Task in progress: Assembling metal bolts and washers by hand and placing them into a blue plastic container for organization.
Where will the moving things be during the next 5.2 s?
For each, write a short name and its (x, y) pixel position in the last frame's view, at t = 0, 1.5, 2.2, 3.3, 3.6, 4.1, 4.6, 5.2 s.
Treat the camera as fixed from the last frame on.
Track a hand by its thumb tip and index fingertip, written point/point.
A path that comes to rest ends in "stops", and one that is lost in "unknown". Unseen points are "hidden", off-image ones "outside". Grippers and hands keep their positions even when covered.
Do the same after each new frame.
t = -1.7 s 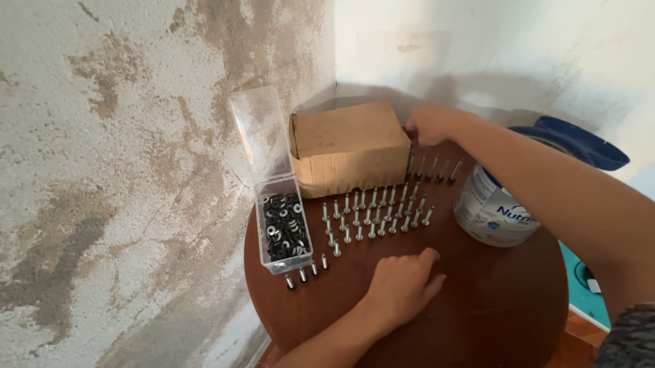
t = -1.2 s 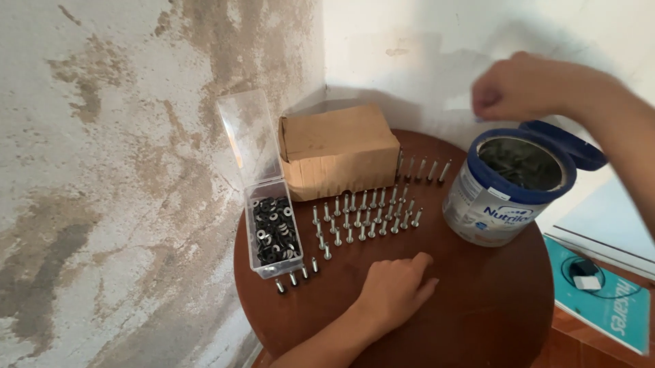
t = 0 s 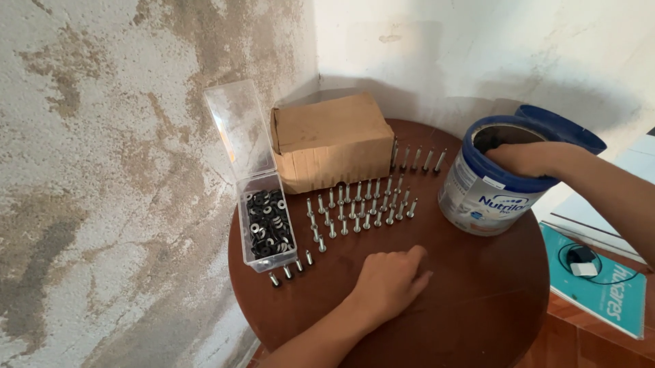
silver metal bolt: hidden (490, 143) (429, 223) (414, 209) (373, 236) (339, 240) stops
left hand: (427, 274)/(414, 266) (436, 264)/(427, 249) (425, 243)/(425, 238) (449, 289)/(428, 290) stops
right hand: (490, 183)/(482, 184) (521, 119)/(522, 103) (446, 208)/(438, 199) (422, 204)/(417, 203) (378, 229)/(369, 231) (338, 235)/(339, 236) (338, 235)/(339, 237) (338, 232)/(336, 229)

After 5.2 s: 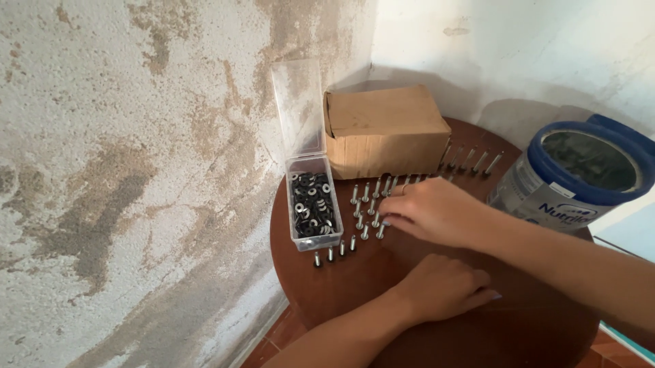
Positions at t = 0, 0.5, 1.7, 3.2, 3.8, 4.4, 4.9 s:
silver metal bolt: hidden hidden hidden (483, 222) (444, 233) (394, 231) (393, 233)
left hand: (495, 293)/(476, 294) (495, 297)/(467, 297) (494, 295)/(465, 295) (477, 238)/(470, 233) (515, 324)/(488, 319) (506, 338)/(470, 327) (505, 333)/(474, 326)
right hand: (388, 221)/(385, 219) (553, 116)/(556, 112) (570, 169)/(542, 171) (490, 222)/(483, 221) (450, 238)/(444, 228) (402, 233)/(400, 225) (400, 237)/(398, 228)

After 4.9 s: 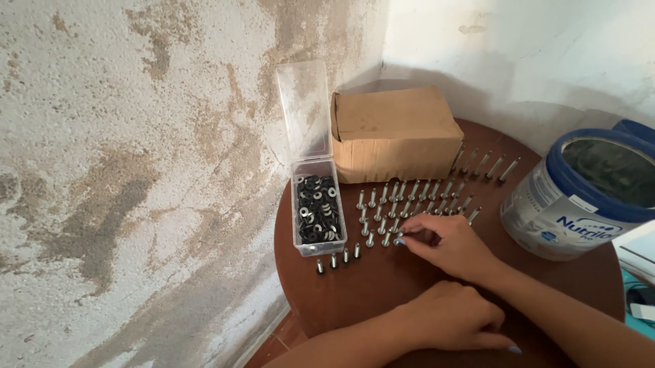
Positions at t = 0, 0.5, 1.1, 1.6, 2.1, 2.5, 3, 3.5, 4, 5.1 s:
silver metal bolt: hidden hidden hidden hidden hidden hidden (613, 137) (504, 239) (450, 238) (410, 238)
left hand: (513, 349)/(480, 339) (511, 346)/(479, 335) (511, 336)/(476, 323) (509, 327)/(473, 318) (509, 326)/(472, 316) (507, 326)/(473, 317) (512, 308)/(482, 302) (493, 266)/(492, 251) (518, 323)/(485, 319) (515, 325)/(486, 317)
right hand: (406, 242)/(404, 233) (410, 246)/(405, 236) (596, 145)/(592, 134) (562, 206)/(540, 206) (562, 203)/(542, 205) (569, 197)/(550, 200) (626, 133)/(605, 130) (517, 238)/(502, 235) (460, 236)/(452, 222) (442, 229)/(430, 216)

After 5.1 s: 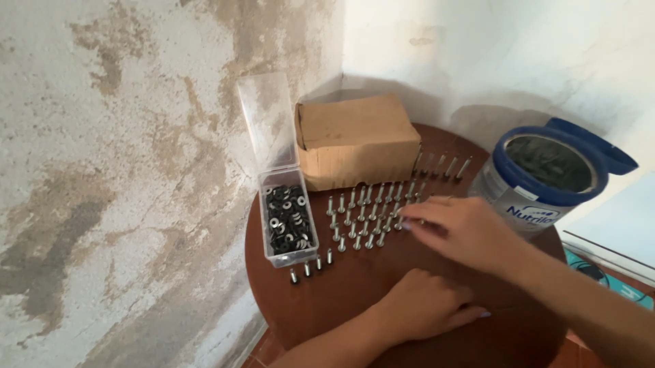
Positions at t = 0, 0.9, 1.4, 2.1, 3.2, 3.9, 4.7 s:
silver metal bolt: hidden hidden hidden hidden (448, 236) (474, 240) (392, 235)
left hand: (483, 311)/(457, 308) (479, 316)/(445, 313) (480, 319)/(446, 315) (480, 314)/(447, 312) (446, 244)/(452, 232) (475, 305)/(449, 302) (476, 326)/(454, 307)
right hand: (410, 228)/(399, 217) (510, 201)/(502, 201) (503, 196)/(495, 199) (515, 179)/(506, 186) (465, 262)/(466, 246) (488, 238)/(484, 227) (399, 235)/(393, 228)

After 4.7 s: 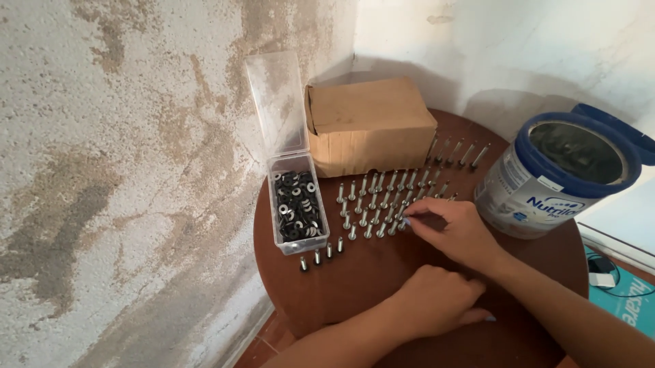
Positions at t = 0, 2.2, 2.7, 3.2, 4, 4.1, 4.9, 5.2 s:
silver metal bolt: hidden hidden hidden (609, 179) (446, 213) (441, 214) (430, 221) (421, 225)
left hand: (489, 316)/(465, 296) (528, 179)/(519, 175) (559, 152)/(550, 157) (608, 166)/(605, 170) (444, 218)/(447, 207) (438, 218)/(441, 207) (424, 216)/(427, 207) (413, 217)/(416, 207)

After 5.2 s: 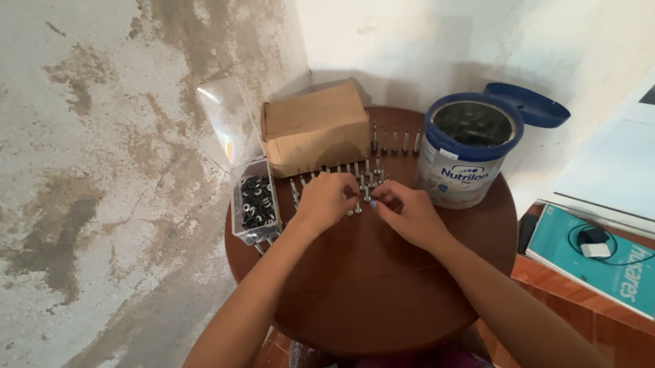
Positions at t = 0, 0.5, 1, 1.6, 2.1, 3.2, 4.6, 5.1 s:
silver metal bolt: hidden hidden hidden hidden hidden (476, 143) (354, 184) (348, 204)
left hand: (352, 200)/(357, 192) (357, 201)/(359, 195) (361, 170)/(360, 162) (488, 144)/(484, 134) (474, 156)/(473, 148) (473, 117)/(471, 122) (356, 202)/(355, 196) (355, 218)/(355, 209)
right hand: (376, 203)/(373, 193) (376, 206)/(374, 196) (372, 214)/(374, 211) (370, 223)/(373, 226) (371, 219)/(380, 224) (374, 226)/(381, 233) (377, 208)/(374, 200) (382, 207)/(382, 197)

